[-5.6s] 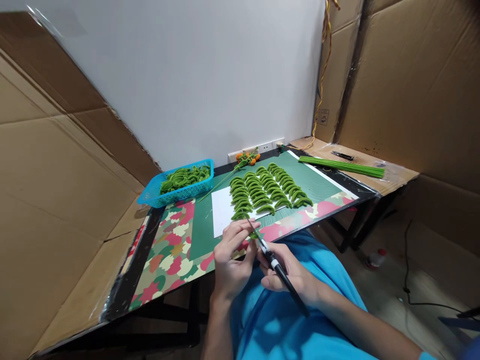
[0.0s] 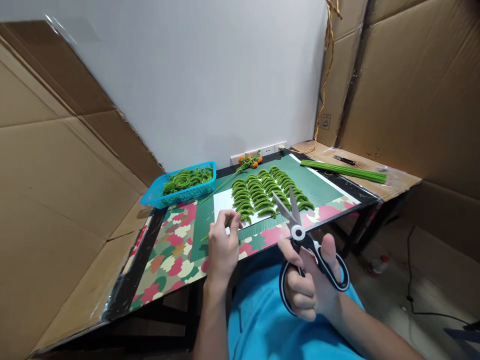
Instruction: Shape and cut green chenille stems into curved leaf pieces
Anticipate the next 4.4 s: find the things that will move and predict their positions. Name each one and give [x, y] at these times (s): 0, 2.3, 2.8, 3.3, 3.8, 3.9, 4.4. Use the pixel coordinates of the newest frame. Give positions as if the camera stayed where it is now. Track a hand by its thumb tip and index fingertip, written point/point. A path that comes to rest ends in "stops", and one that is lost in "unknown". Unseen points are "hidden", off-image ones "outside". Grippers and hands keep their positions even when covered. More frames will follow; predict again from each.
black and white scissors: [302, 241] outside [406, 201] [312, 210] [328, 187] [327, 181] [312, 181]
left hand: [239, 214]/[239, 220] [245, 220]/[248, 219] [250, 223]/[254, 222] [249, 224]/[253, 227] [251, 226]/[254, 227] stops
right hand: [327, 234]/[299, 266] [418, 198]/[388, 174] [360, 205]/[364, 183] [316, 206]/[304, 205] [333, 200]/[329, 181] [331, 194]/[328, 179] [319, 186]/[312, 179]

